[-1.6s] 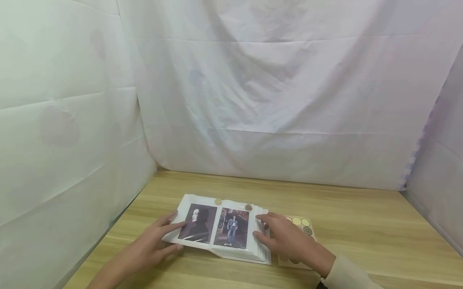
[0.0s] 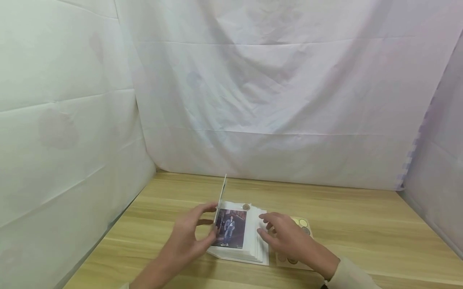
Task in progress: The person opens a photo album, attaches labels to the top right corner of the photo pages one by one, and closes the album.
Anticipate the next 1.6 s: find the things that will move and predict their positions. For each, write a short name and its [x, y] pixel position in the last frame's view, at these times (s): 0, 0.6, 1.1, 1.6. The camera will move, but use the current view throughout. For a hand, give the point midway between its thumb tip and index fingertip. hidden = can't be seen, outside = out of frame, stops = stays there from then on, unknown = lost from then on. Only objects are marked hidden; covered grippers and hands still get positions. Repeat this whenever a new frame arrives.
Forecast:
left hand: [217, 220] [241, 238] [251, 250] [253, 258]

